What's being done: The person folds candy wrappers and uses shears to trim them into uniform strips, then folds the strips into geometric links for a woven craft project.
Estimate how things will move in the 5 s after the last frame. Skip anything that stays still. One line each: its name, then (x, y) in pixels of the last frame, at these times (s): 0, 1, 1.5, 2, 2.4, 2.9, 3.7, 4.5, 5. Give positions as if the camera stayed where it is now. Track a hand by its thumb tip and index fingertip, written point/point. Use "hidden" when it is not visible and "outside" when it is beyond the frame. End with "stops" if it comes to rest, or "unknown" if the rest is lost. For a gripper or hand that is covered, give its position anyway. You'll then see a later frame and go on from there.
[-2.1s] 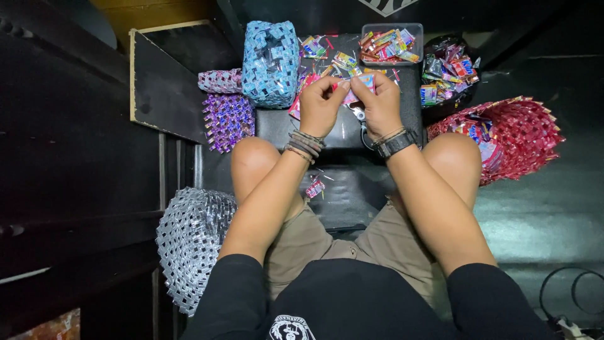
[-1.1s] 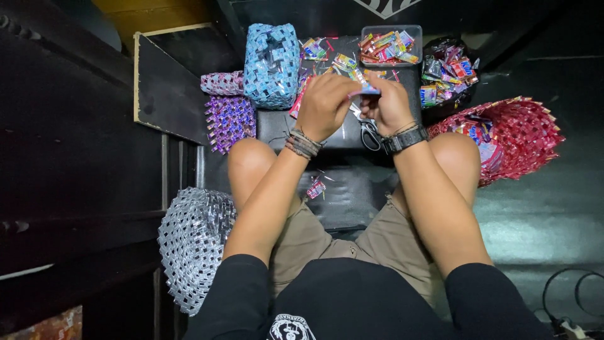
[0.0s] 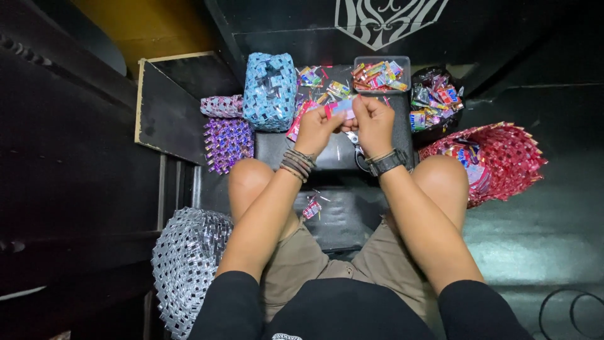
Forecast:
pink plastic wrapper with blue lettering: (341, 110) (345, 102) (332, 95) (331, 98) (330, 96) (338, 101) (341, 111) (340, 109) (339, 104)
left hand: (342, 115)/(339, 121) (340, 108)/(338, 102) (321, 103)/(322, 99) (321, 107)/(323, 105) (320, 105)/(322, 101) (330, 107)/(331, 102) (345, 118)/(338, 113) (329, 110)/(331, 117) (319, 104)/(332, 105)
right hand: (357, 98)/(350, 104) (351, 102)/(352, 110) (361, 99)/(361, 92) (393, 321)/(377, 324) (439, 89)/(395, 76) (347, 107)/(360, 102) (353, 105)/(349, 124) (354, 110)/(357, 93) (354, 108)/(359, 89)

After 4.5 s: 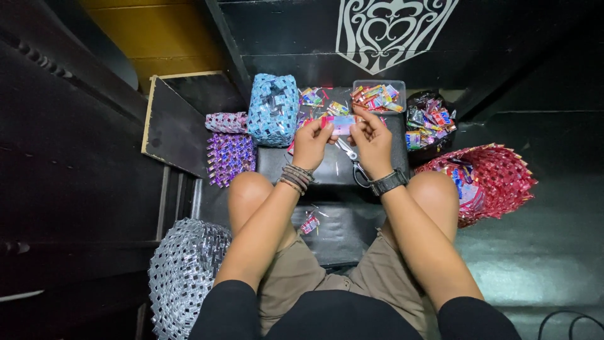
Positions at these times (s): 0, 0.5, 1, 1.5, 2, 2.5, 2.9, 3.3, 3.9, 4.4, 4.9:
pink plastic wrapper with blue lettering: (340, 125) (339, 120) (332, 125) (347, 120) (334, 118) (325, 110) (296, 97) (300, 95) (321, 106) stops
left hand: (330, 125)/(331, 131) (319, 119)/(332, 120) (322, 121)/(325, 117) (339, 133)/(338, 135) (326, 122)/(327, 128) (320, 115)/(317, 120) (292, 109)/(289, 103) (294, 104)/(301, 117) (312, 114)/(317, 131) (313, 114)/(318, 131) (310, 113)/(315, 119)
right hand: (353, 125)/(356, 109) (353, 123)/(358, 106) (348, 128)/(350, 132) (359, 125)/(361, 128) (360, 123)/(348, 132) (361, 170)/(364, 162) (360, 168)/(364, 152) (357, 167)/(357, 142) (354, 165)/(355, 141) stops

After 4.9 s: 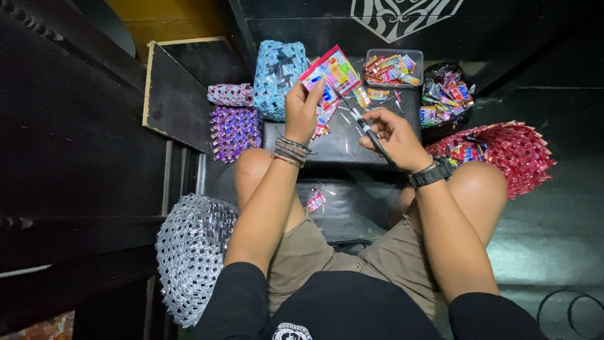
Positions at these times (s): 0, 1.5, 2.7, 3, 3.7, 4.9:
pink plastic wrapper with blue lettering: (330, 77) (339, 85) (343, 93) (345, 96) (336, 100) (331, 85)
black-handled shears: (366, 127) (366, 127) (362, 128) (363, 127) (364, 127) (357, 136)
left hand: (319, 82)/(325, 89) (335, 87)/(332, 88) (330, 85)/(330, 88) (336, 87)/(335, 89) (336, 92)/(335, 97) (336, 76)/(326, 95)

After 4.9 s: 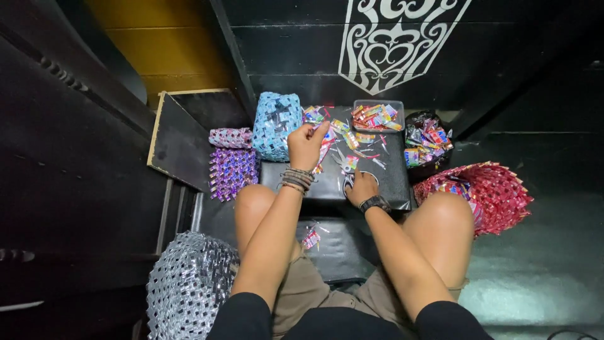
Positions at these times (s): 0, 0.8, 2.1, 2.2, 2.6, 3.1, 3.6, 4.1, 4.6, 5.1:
pink plastic wrapper with blue lettering: (323, 132) (335, 136) (343, 135) (340, 136) (334, 134) (309, 122) (316, 127) (317, 134) (326, 137) (327, 137)
black-handled shears: (348, 177) (345, 178) (345, 178) (345, 178) (345, 178) (348, 176) (349, 177) (358, 142) (365, 162) (364, 163)
left hand: (326, 125)/(318, 141) (348, 134)/(334, 145) (341, 132)/(348, 136) (340, 133)/(346, 135) (331, 136)/(336, 142) (308, 126)/(314, 115) (316, 133)/(323, 127) (320, 132)/(324, 138) (329, 137)/(329, 149) (330, 140)/(331, 149)
right hand: (346, 187)/(358, 170) (347, 143)/(344, 139) (342, 154)/(339, 153) (338, 158)/(336, 153) (352, 145)/(352, 143) (354, 191)/(362, 172) (354, 191)/(361, 170) (358, 155)/(361, 136) (365, 177)/(363, 151) (363, 178)/(360, 153)

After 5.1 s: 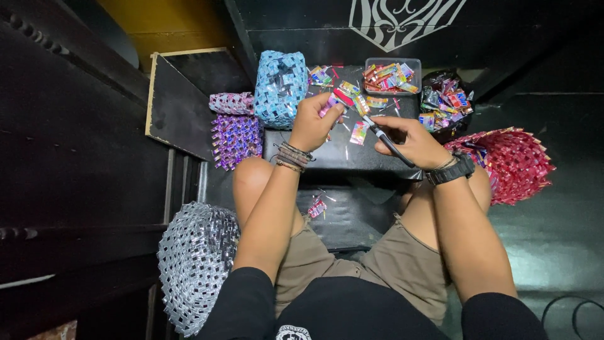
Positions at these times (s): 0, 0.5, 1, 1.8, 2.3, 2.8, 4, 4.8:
pink plastic wrapper with blue lettering: (336, 103) (337, 106) (335, 108) (337, 102) (330, 96) (325, 88) (351, 90) (362, 95)
black-handled shears: (378, 132) (379, 134) (379, 134) (370, 122) (365, 138) (361, 148) stops
left hand: (340, 107)/(340, 117) (343, 109)/(342, 123) (342, 109)/(340, 123) (342, 107)/(341, 112) (332, 99)/(334, 95) (326, 93)/(330, 95) (354, 115)/(353, 84) (365, 121)/(369, 96)
right hand: (375, 148)/(372, 121) (375, 149)/(371, 122) (375, 149)/(372, 125) (363, 134)/(367, 117) (366, 150)/(371, 131) (365, 160)/(370, 137) (361, 102)/(363, 80) (363, 100)/(369, 83)

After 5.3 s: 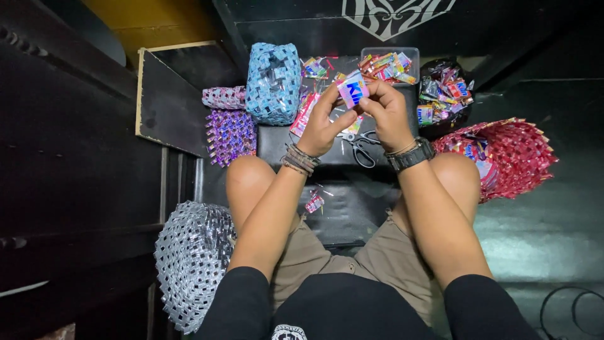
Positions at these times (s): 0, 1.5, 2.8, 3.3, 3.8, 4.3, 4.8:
pink plastic wrapper with blue lettering: (353, 91) (355, 83) (319, 83) (323, 87) (337, 102) stops
black-handled shears: (358, 143) (358, 143) (360, 140) (384, 103) (384, 120) stops
left hand: (356, 116)/(355, 81) (355, 98)/(354, 101) (325, 86)/(333, 80) (330, 92)/(334, 97) (338, 110)/(340, 118) (341, 112)/(343, 123) (343, 112)/(341, 126)
right hand: (361, 98)/(361, 97) (358, 103)/(364, 90) (366, 152)/(371, 129) (378, 119)/(383, 100) (384, 141)/(378, 109) (387, 144)/(380, 113) (388, 144)/(380, 116)

